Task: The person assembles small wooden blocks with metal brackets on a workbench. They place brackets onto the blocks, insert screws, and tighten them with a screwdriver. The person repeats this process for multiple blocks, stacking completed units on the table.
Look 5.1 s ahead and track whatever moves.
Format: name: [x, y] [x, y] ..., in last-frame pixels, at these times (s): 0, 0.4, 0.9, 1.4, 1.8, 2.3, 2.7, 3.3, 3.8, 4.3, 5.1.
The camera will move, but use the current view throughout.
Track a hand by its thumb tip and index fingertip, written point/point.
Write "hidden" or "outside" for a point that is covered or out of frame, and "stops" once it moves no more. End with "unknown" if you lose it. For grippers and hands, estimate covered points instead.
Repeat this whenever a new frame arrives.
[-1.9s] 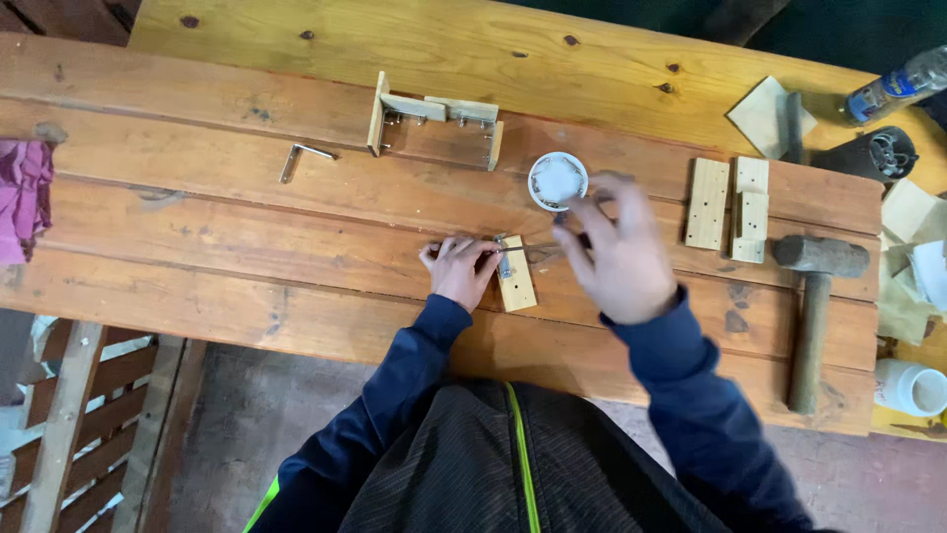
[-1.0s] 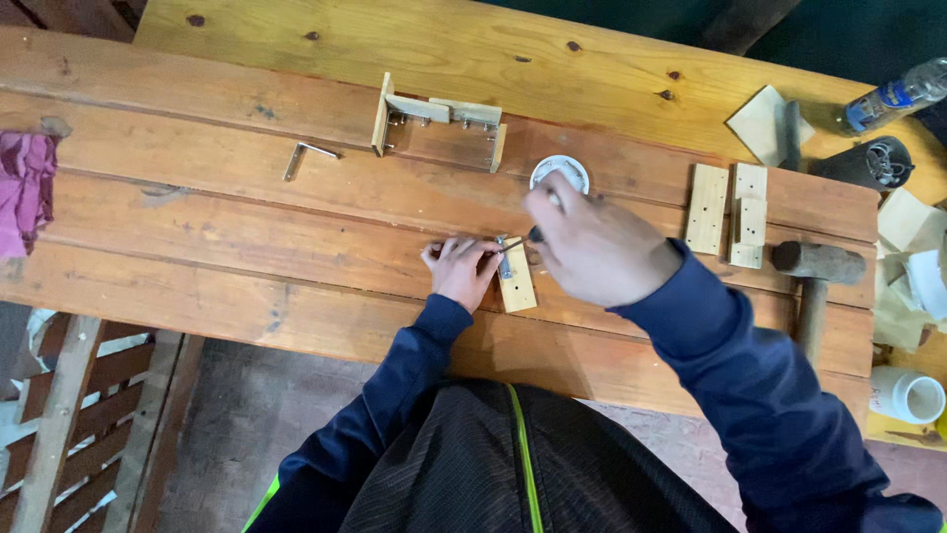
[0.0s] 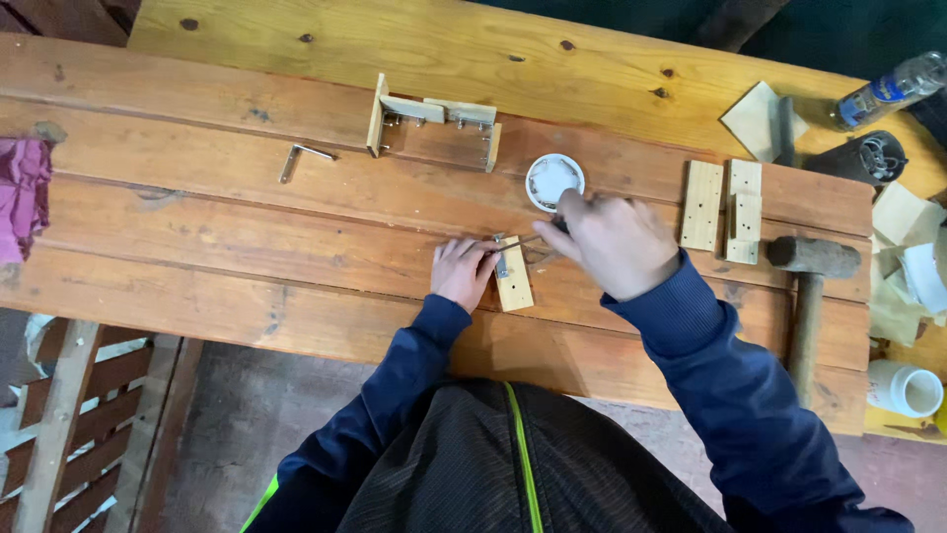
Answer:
screwdriver with black and green handle: [543, 232] [543, 234] [557, 233] [543, 233] [629, 288] [669, 306] [653, 313] stops
wooden block with metal bracket: [512, 274] [513, 274] [511, 273] [509, 277] [504, 287] [488, 305] [492, 305] [492, 305] [492, 305] [496, 306] [485, 239]
flat wooden block with drilled holes: [701, 204] [701, 204] [701, 204] [701, 204] [701, 204] [701, 204] [712, 202] [555, 239] [500, 256] [517, 261] [517, 261]
left hand: [496, 254]/[497, 249] [496, 256]/[497, 250] [497, 256]/[497, 248] [497, 257]/[498, 251] [502, 265]/[504, 257] [517, 284]/[523, 284] [631, 261]/[635, 254] [520, 232]/[511, 210] [460, 260]/[453, 242] [481, 334]/[469, 295] [516, 244]/[496, 241]
right hand: [546, 219]/[577, 221] [554, 239]/[550, 222] [561, 234]/[582, 211] [560, 234]/[564, 219] [653, 311]/[660, 294] [644, 343]/[671, 334] [666, 243]/[706, 229] [584, 276]/[595, 258] [544, 278]/[532, 253] [537, 293]/[531, 283] [545, 256]/[551, 244]

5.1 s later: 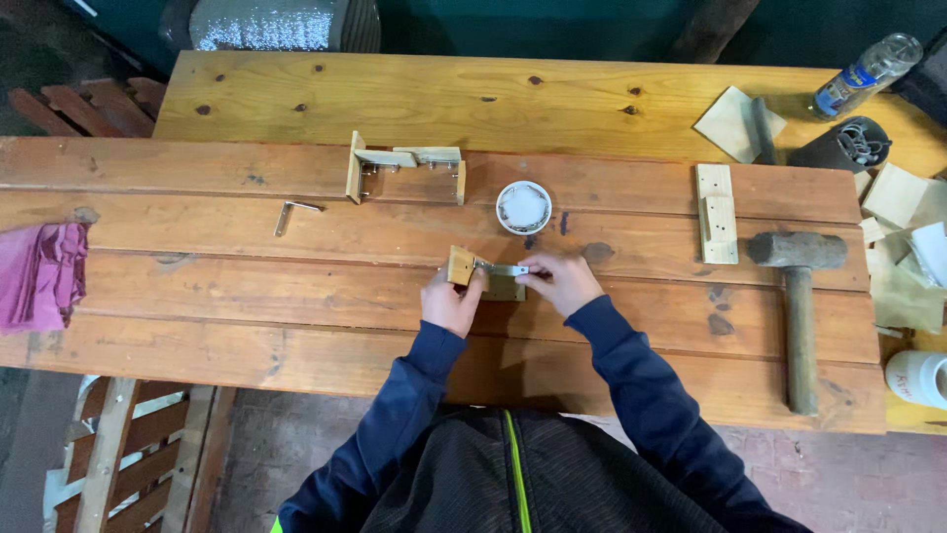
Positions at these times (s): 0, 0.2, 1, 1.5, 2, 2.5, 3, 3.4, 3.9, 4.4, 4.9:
flat wooden block with drilled holes: [500, 287] [500, 287] [480, 281] [478, 279] [476, 278] [476, 278] [476, 277] [474, 278] [474, 278] [469, 277] [464, 275]
left hand: [484, 269]/[468, 269] [493, 280]/[477, 264] [492, 295]/[472, 264] [483, 290]/[467, 265] [479, 286]/[464, 277] [480, 287]/[465, 276] [482, 288]/[464, 275] [482, 286]/[464, 273] [482, 287]/[465, 274] [503, 329]/[495, 300] [502, 307]/[498, 272]

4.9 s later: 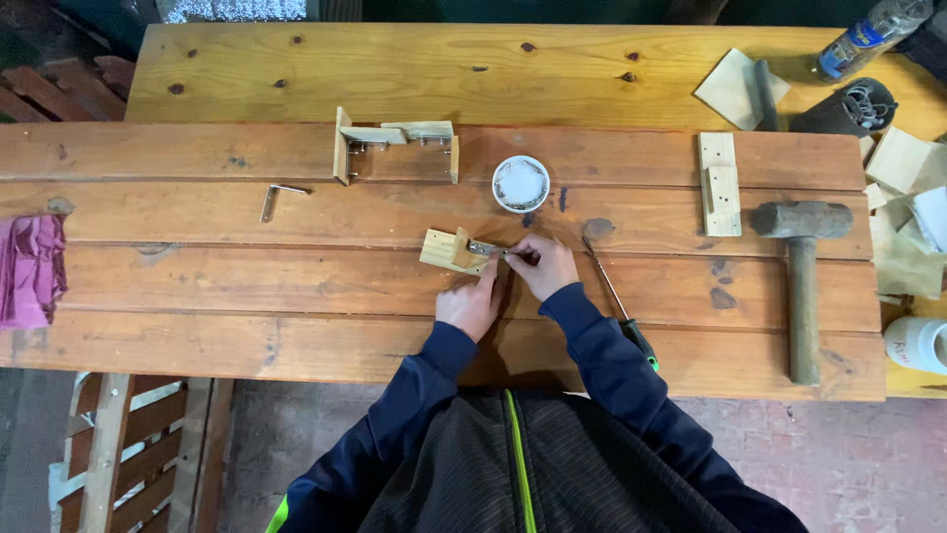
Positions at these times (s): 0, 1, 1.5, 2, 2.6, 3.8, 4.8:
left hand: [501, 288]/[495, 252] [502, 283]/[496, 258] [496, 279]/[494, 262] [495, 278]/[494, 261] [492, 283]/[490, 268] [503, 259]/[502, 248] [503, 255]/[501, 249]
right hand: [511, 258]/[515, 255] [526, 195]/[528, 193] [503, 183]/[500, 181] [506, 180]/[510, 183] [512, 252]/[509, 246] [507, 250]/[510, 250] [616, 346]/[638, 334]

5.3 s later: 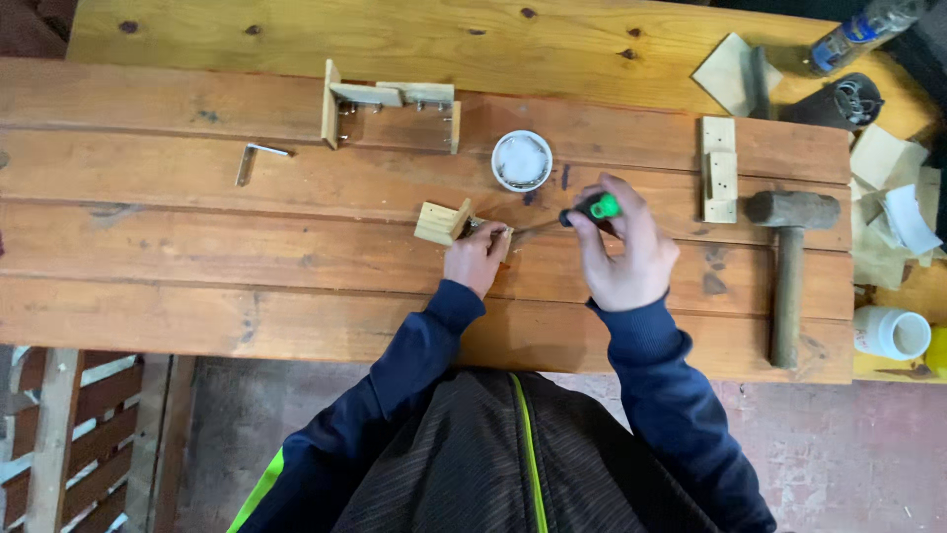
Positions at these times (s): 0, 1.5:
screwdriver with black and green handle: [562, 221] [537, 214]
left hand: [505, 232]/[503, 229] [507, 228]/[492, 251]
right hand: [576, 210]/[603, 179] [530, 203]/[575, 203]

